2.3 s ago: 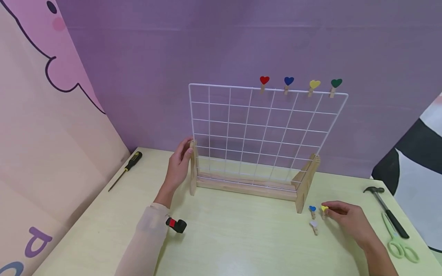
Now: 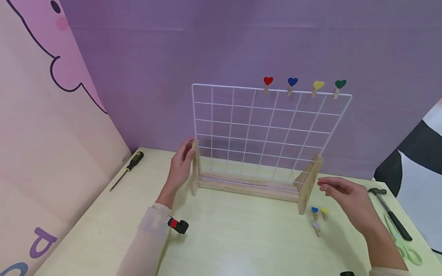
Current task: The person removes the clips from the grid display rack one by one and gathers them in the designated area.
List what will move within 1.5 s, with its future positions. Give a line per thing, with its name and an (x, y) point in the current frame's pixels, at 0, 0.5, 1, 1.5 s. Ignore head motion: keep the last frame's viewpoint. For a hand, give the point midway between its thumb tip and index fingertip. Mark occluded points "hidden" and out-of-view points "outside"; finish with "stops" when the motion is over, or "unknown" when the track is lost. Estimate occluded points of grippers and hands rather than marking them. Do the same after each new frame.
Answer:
right hand: (326, 181) (321, 159) (315, 133) (318, 101)

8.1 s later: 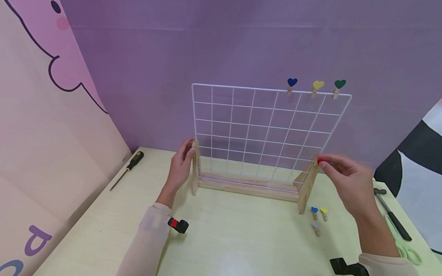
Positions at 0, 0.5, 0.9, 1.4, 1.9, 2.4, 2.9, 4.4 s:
red heart clip: (318, 163) (325, 188) (330, 207) (329, 225) (329, 228) stops
right hand: (324, 161) (330, 184) (332, 201) (331, 219) (331, 223) (329, 222) (329, 222) (354, 130)

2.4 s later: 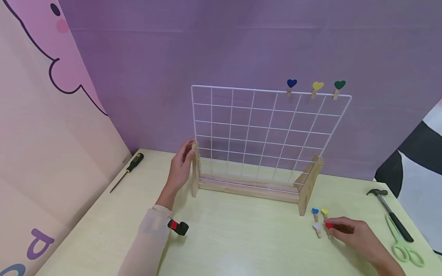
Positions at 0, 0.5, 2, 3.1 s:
right hand: (330, 224) (330, 223) (354, 131) (333, 71)

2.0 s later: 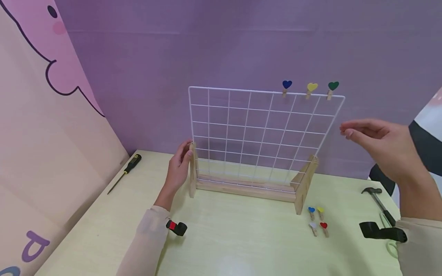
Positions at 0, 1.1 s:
right hand: (348, 131) (327, 72)

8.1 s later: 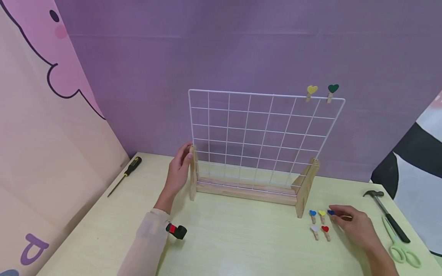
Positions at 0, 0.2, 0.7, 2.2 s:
right hand: (335, 209) (335, 209) (338, 204) (350, 88)

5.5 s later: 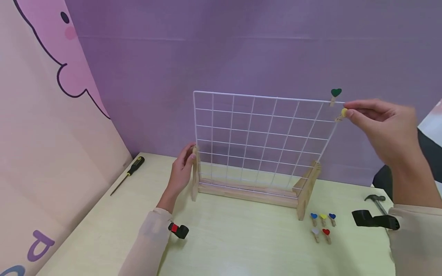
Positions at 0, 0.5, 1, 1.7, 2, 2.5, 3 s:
yellow heart clip: (343, 115) (345, 144) (345, 165) (347, 196) (348, 207) (344, 226) (340, 233)
right hand: (348, 113) (352, 140) (351, 163) (351, 190) (351, 200) (346, 217) (343, 225)

